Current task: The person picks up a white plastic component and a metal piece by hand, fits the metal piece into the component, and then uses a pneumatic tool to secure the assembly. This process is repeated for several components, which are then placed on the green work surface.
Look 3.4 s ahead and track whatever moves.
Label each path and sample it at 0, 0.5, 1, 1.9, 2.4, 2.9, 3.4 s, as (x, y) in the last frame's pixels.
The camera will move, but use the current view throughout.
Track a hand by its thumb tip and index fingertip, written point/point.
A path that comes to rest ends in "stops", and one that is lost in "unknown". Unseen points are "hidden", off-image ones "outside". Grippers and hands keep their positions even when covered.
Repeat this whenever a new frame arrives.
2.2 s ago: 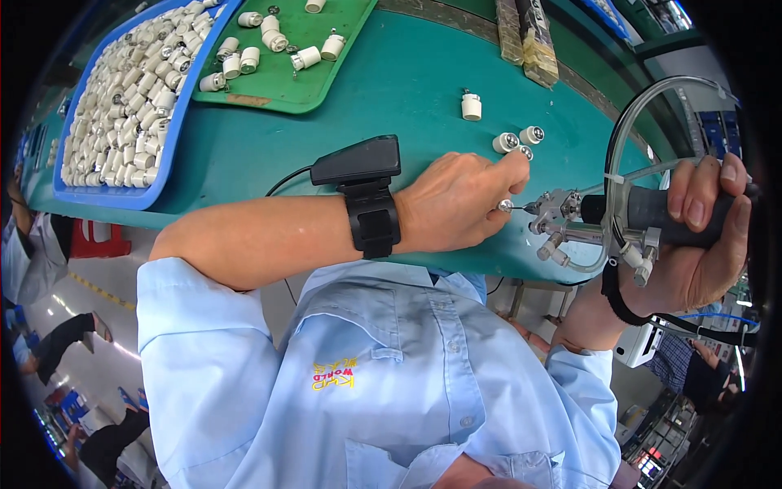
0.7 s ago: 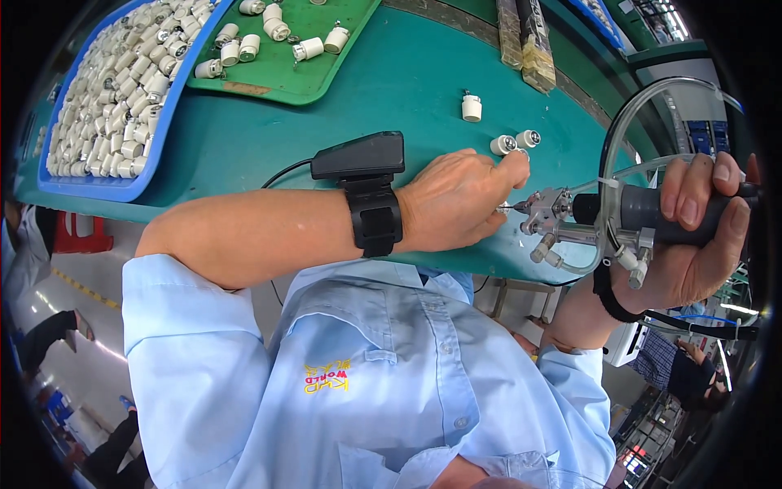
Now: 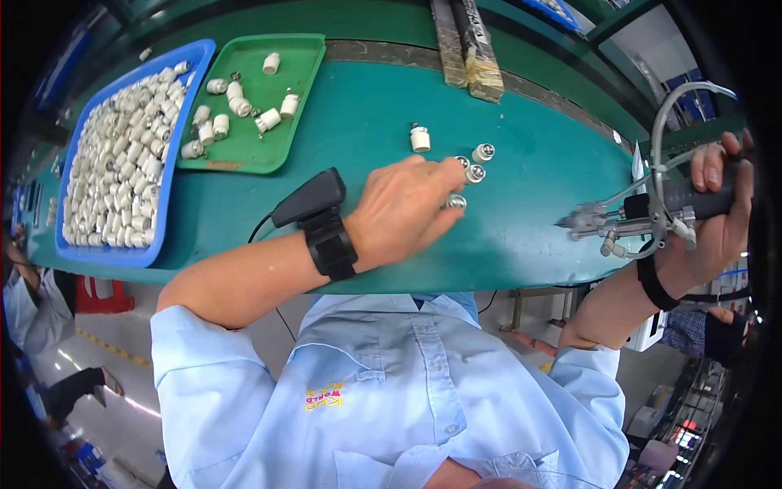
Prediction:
grey pneumatic screwdriver: (666, 205) (668, 219) (677, 173) stops
white socket with metal cap: (455, 203) (449, 180) stops
white socket with metal cap: (420, 138) (413, 133) (430, 177) (486, 239) (495, 257) (491, 264) (486, 267)
left hand: (453, 217)/(451, 187) (423, 155)/(418, 123) (427, 193)/(429, 140) (476, 256)/(486, 232) (488, 266)/(495, 248) (487, 274)/(489, 253) (484, 278)/(488, 255)

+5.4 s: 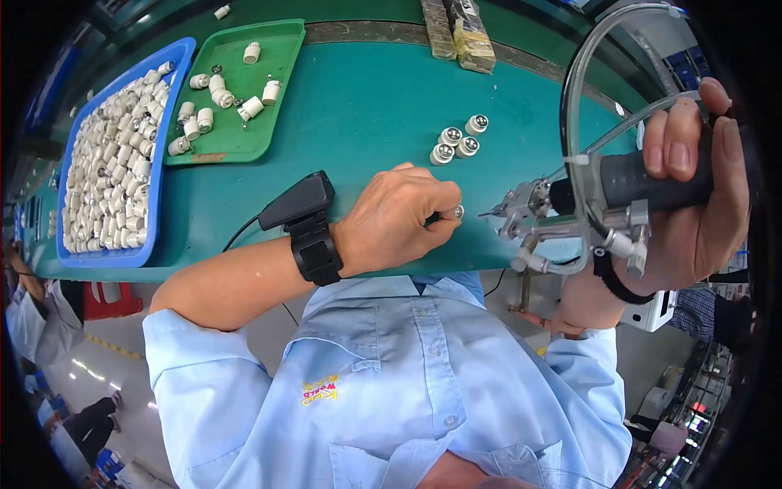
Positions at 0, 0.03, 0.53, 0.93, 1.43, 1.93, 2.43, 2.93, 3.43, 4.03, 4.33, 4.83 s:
grey pneumatic screwdriver: (617, 183) (612, 185) (589, 176) (576, 182) (648, 180) (588, 174) (566, 174) (542, 195) (693, 196) (677, 192) (672, 172) (697, 164)
white socket with metal cap: (453, 211) (453, 212) (455, 213) (456, 213) (456, 211) (455, 212) (459, 212) (457, 213) (447, 175) hidden hidden hidden
white socket with metal cap: (222, 12) (222, 12) (222, 12) (222, 12) (222, 12) (222, 12) (222, 12) (222, 12) (222, 12) (222, 12) (222, 12) outside
left hand: (445, 219)/(432, 219) (444, 219)/(431, 219) (449, 221)/(438, 218) (449, 220)/(440, 217) (451, 217)/(450, 205) (452, 216)/(457, 189) (453, 218)/(459, 190) (452, 219)/(458, 191) (450, 175)/(473, 118) (399, 81)/(388, 71) (153, 71)/(135, 79) outside
right hand: (738, 160)/(706, 93) (733, 164)/(701, 96) (710, 135)/(684, 71) (697, 141)/(674, 74) unknown

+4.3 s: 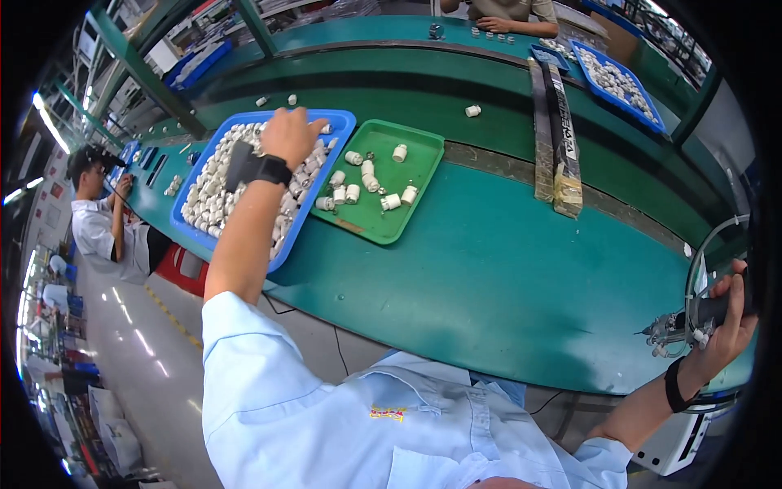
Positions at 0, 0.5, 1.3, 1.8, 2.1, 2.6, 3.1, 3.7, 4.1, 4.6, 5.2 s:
grey pneumatic screwdriver: (700, 313) (717, 302) (705, 297) stops
white socket with metal cap: (473, 111) (500, 111) (585, 234) (558, 302) (556, 306) (557, 318) (560, 328) (550, 333) (543, 335) (540, 335) (537, 331)
left hand: (319, 124)/(301, 122) (480, 120)/(481, 113) (552, 246)/(564, 227) (538, 315)/(557, 291) (535, 320)/(553, 299) (540, 328)/(558, 316) (541, 339)/(554, 327) (537, 344)/(546, 323) (537, 348)/(546, 325) (538, 347)/(545, 326) (531, 342)/(537, 332)
right hand: (733, 284)/(738, 262) (736, 297)/(748, 275) (579, 360)/(600, 349) (557, 318)/(568, 307) (556, 324)/(564, 314) (553, 338)/(556, 330) (565, 336)/(567, 324) (555, 341)/(557, 336) (554, 338)/(557, 332) (552, 345)/(554, 336) (548, 339)/(560, 321)

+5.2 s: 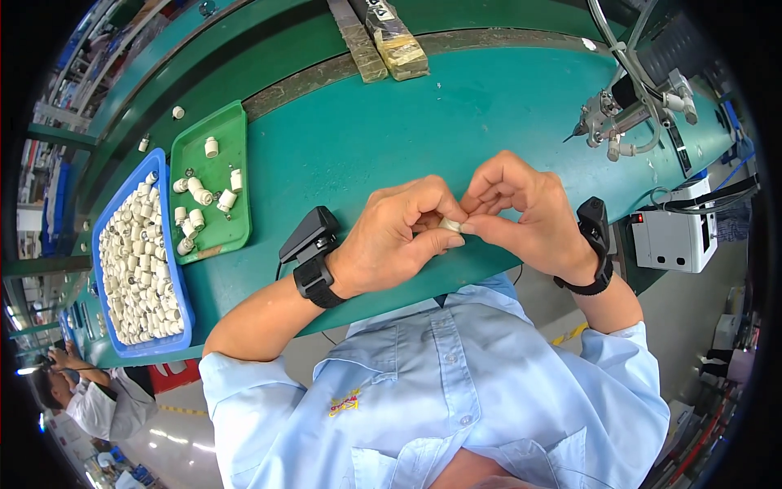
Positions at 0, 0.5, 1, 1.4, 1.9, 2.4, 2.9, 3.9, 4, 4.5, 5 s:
grey pneumatic screwdriver: (645, 83) (645, 83) (649, 60) (504, 45) (488, 44) (454, 49) (504, 7) (450, 43) (440, 50) outside (630, 32)
white socket with metal cap: (450, 226) (415, 158) (404, 163) (403, 163) (406, 163) (399, 169) (405, 162) (401, 166) (400, 170) (405, 156) (400, 120)
left hand: (455, 239)/(454, 225) (417, 172)/(410, 167) (411, 173)/(399, 173) (409, 174)/(395, 175) (412, 174)/(399, 171) (406, 176)/(389, 139) (411, 174)/(390, 138) (410, 174)/(390, 135) (407, 174)/(388, 136) (409, 165)/(392, 132) (382, 58)/(365, 41)

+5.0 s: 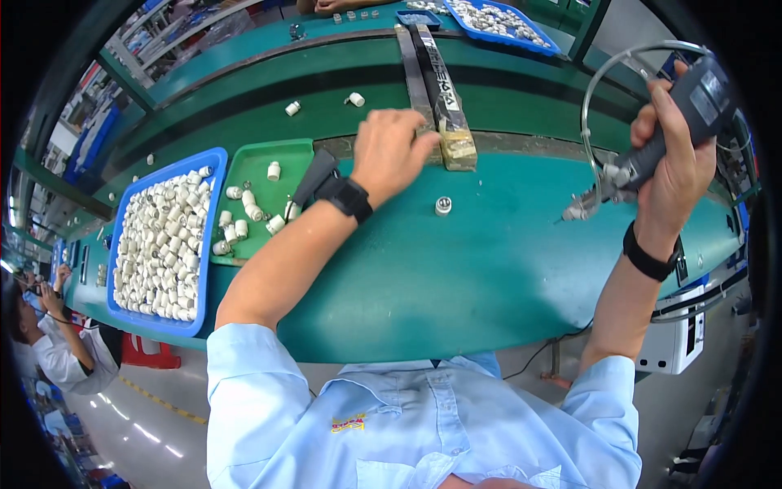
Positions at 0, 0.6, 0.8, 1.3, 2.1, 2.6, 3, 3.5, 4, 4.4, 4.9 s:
grey pneumatic screwdriver: (641, 161) (640, 180) (633, 182) (637, 195) (660, 163) stops
white socket with metal cap: (293, 108) (301, 108) (304, 108) (310, 108) (406, 242) (451, 292) (446, 287) (452, 293) (452, 301) (452, 300) (448, 307)
left hand: (439, 146)/(429, 126) (343, 97)/(332, 88) (309, 101)/(304, 96) (308, 118)/(310, 103) (397, 234)/(403, 201) (447, 307)/(459, 274) (450, 297)/(458, 267) (449, 303)/(452, 282) (447, 316)/(448, 292) (450, 318)/(449, 292) (453, 323)/(451, 297)
right hand: (662, 95)/(673, 63) (657, 119)/(669, 86) (654, 120)/(667, 87) (661, 138)/(670, 98) (529, 325)/(558, 318) (467, 286)/(469, 267) (460, 291)/(455, 280) (472, 283)/(470, 273) (469, 304)/(467, 294) (470, 304)/(465, 294) (475, 307)/(466, 299)

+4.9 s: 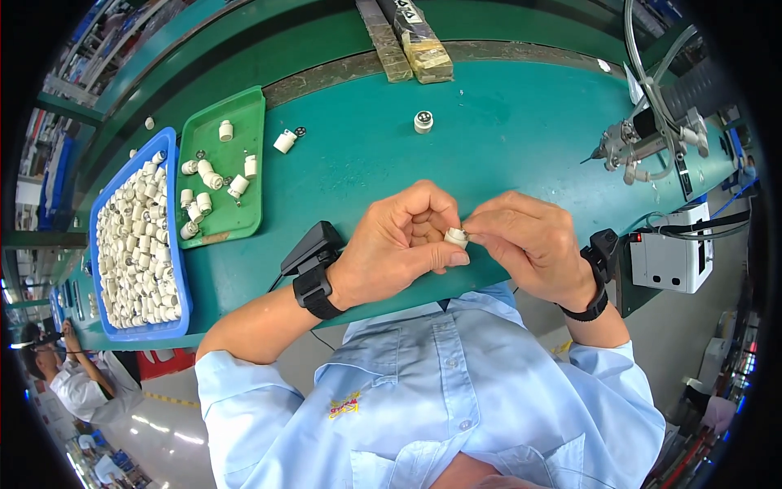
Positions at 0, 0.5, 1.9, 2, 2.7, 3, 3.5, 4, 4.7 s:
grey pneumatic screwdriver: (670, 108) (670, 108) (621, 66) (611, 70) (525, 84) (506, 94) (570, 56) (505, 81) (479, 96)
white socket with metal cap: (455, 238) (454, 243) (427, 189) (428, 189) (427, 188) (425, 192) (424, 189) (423, 188) hidden
left hand: (461, 256)/(455, 226) (460, 262)/(457, 230) (428, 199)/(416, 200) (429, 198)/(416, 200) (432, 199)/(421, 193) (423, 201)/(412, 198) (427, 196)/(406, 161) (429, 201)/(409, 160) (428, 199)/(414, 161)

